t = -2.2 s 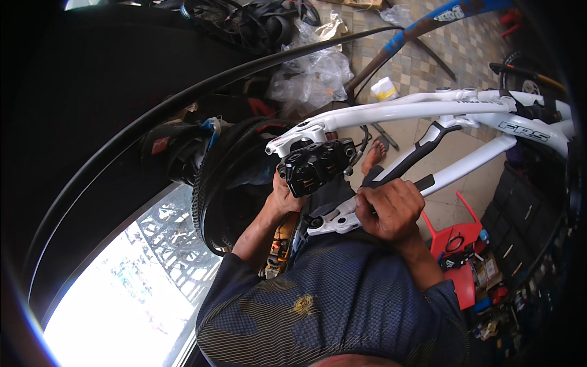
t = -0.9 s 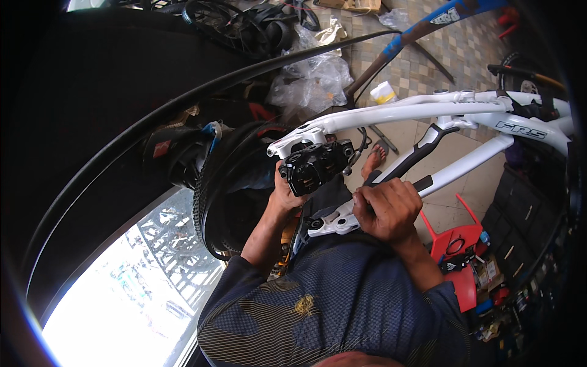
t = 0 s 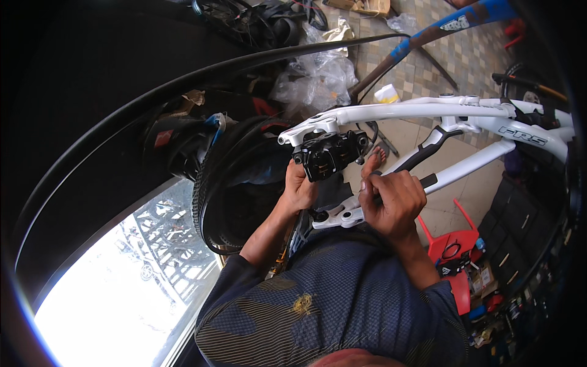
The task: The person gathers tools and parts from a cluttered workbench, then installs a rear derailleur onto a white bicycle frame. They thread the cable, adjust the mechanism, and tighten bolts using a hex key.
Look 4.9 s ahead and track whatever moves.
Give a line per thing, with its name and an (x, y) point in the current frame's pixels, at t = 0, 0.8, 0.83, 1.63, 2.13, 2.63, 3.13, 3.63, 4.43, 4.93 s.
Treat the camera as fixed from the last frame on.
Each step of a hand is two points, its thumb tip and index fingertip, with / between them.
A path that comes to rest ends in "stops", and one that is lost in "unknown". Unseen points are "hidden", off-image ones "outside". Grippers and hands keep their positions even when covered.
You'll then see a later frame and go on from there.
flat bent silver metal lever tool: hidden (321, 147) (319, 146) (319, 148) (326, 143) (336, 137) (343, 135) (343, 137) (346, 141) (349, 149)
left hand: (319, 162)/(334, 163) (310, 154)/(321, 164) (311, 158)/(320, 165) (310, 154)/(307, 142) (324, 151)/(301, 140) (346, 146)/(308, 99) (340, 133)/(329, 109) (339, 144)/(334, 125) (332, 140)/(329, 122) (338, 150)/(343, 139)
right hand: (369, 181)/(374, 182) (378, 173)/(382, 173) (380, 172)/(383, 172) (389, 168)/(391, 168) (389, 169)/(389, 169) (387, 171)/(388, 172) (386, 171)/(387, 173) (386, 173)/(387, 175) stops

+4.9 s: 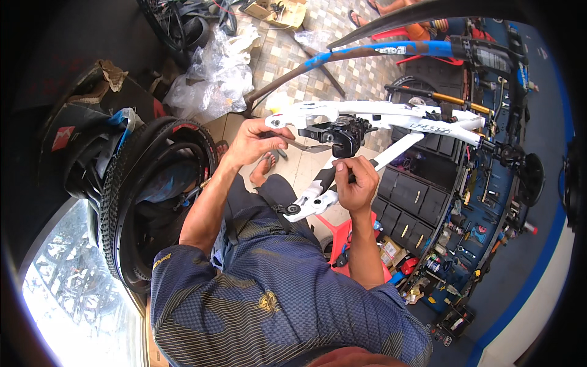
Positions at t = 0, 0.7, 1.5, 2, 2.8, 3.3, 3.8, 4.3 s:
flat bent silver metal lever tool: (295, 144) (299, 160) (295, 157) (295, 154) (300, 150) (308, 152) (286, 150) hidden
left hand: (285, 145)/(289, 134) (290, 154)/(290, 181) (284, 153)/(292, 173) (284, 150)/(287, 175) (286, 147)/(271, 174) (291, 157)/(274, 182) (283, 157)/(270, 178) (272, 154)/(283, 156)

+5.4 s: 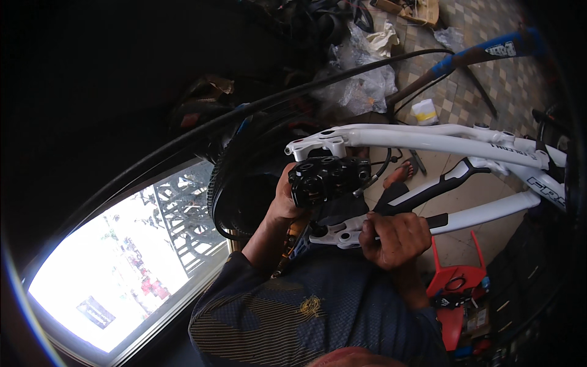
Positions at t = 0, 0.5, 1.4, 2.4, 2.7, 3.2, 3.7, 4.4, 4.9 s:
left hand: (302, 195)/(320, 169) (309, 183)/(326, 165) (299, 186)/(329, 165) (318, 178)/(330, 165) (319, 176)/(325, 162) (306, 177)/(323, 168) (290, 180)/(305, 164) (305, 181)/(320, 173) (313, 182)/(321, 173)

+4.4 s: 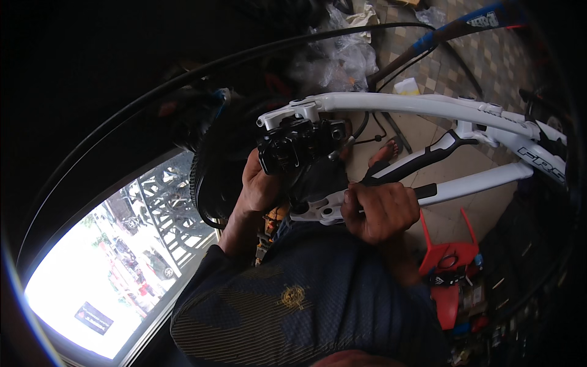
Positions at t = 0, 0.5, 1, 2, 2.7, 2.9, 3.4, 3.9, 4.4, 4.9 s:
left hand: (283, 157)/(298, 149) (292, 158)/(300, 149) (293, 167)/(297, 152) (297, 160)/(307, 149) (277, 153)/(285, 146) (276, 151)/(287, 147) (270, 148)/(283, 143) (268, 153)/(284, 143) (267, 151)/(279, 142) (266, 152)/(270, 151)

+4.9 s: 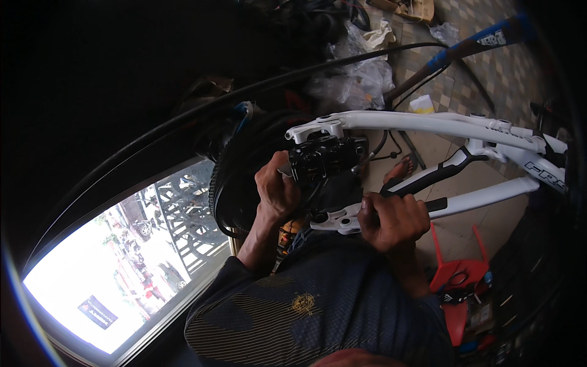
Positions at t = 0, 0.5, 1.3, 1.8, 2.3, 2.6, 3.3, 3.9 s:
flat bent silver metal lever tool: (285, 170) (282, 165) (275, 169) (285, 171) (288, 169) (298, 175) hidden hidden
left hand: (290, 165)/(292, 164) (283, 165)/(296, 165) (274, 170)/(290, 173) (284, 171)/(297, 176) (287, 170)/(298, 175) (298, 175)/(306, 179) (314, 163)/(327, 164) (319, 170)/(332, 155)
right hand: (369, 200)/(374, 198) (358, 177)/(347, 151) (336, 165)/(314, 140) (334, 168)/(313, 141) (325, 160)/(325, 149) (341, 167)/(327, 128) (382, 184)/(383, 175) (381, 184)/(385, 173)

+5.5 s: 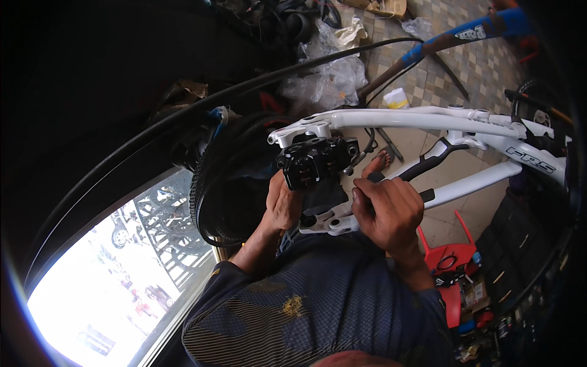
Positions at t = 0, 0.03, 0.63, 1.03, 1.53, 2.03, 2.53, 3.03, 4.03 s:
left hand: (294, 179)/(310, 164) (293, 179)/(311, 165) (310, 176)/(315, 162) (307, 174)/(312, 163) (302, 169)/(311, 156) (298, 167)/(308, 156) (300, 177)/(304, 159) (299, 176)/(299, 161) (297, 181)/(299, 162)

